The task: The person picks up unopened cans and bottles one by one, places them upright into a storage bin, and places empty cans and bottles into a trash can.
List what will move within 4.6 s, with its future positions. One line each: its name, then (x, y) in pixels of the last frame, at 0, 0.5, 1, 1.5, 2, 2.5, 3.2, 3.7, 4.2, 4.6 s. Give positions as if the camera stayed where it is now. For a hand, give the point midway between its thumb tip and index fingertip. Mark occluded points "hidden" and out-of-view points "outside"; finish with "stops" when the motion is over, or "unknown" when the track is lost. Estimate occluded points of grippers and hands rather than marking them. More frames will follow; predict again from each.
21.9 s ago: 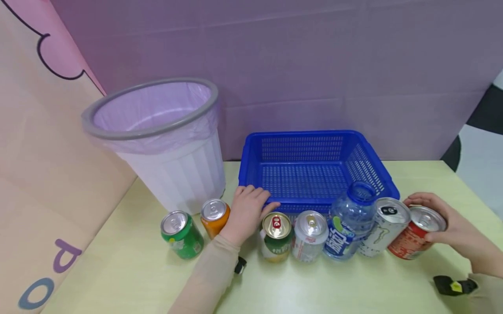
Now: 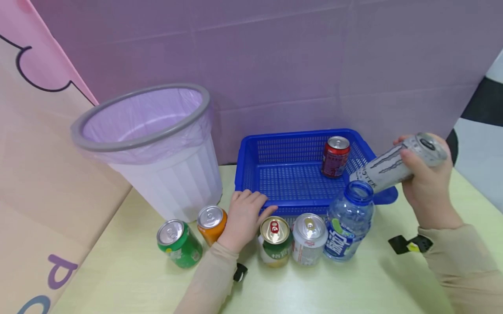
white Monster energy can: (397, 165) (378, 172) (365, 173) (357, 174) (354, 175) (350, 172) (346, 172) (347, 171) stops
right hand: (407, 145) (379, 155) (360, 163) (352, 168) (348, 167) (345, 165) (342, 164) (346, 159) (349, 158) (350, 157)

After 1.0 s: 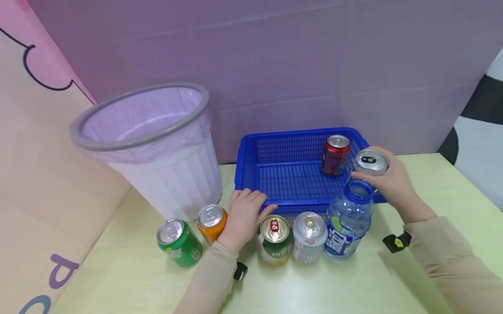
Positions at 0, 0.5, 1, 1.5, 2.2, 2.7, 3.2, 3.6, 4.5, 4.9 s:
white Monster energy can: (365, 172) (357, 173) (354, 173) (350, 171) (346, 170) (347, 170) stops
right hand: (360, 161) (352, 166) (348, 166) (345, 164) (342, 163) (346, 157) (348, 157) (350, 156) (351, 155) (359, 156)

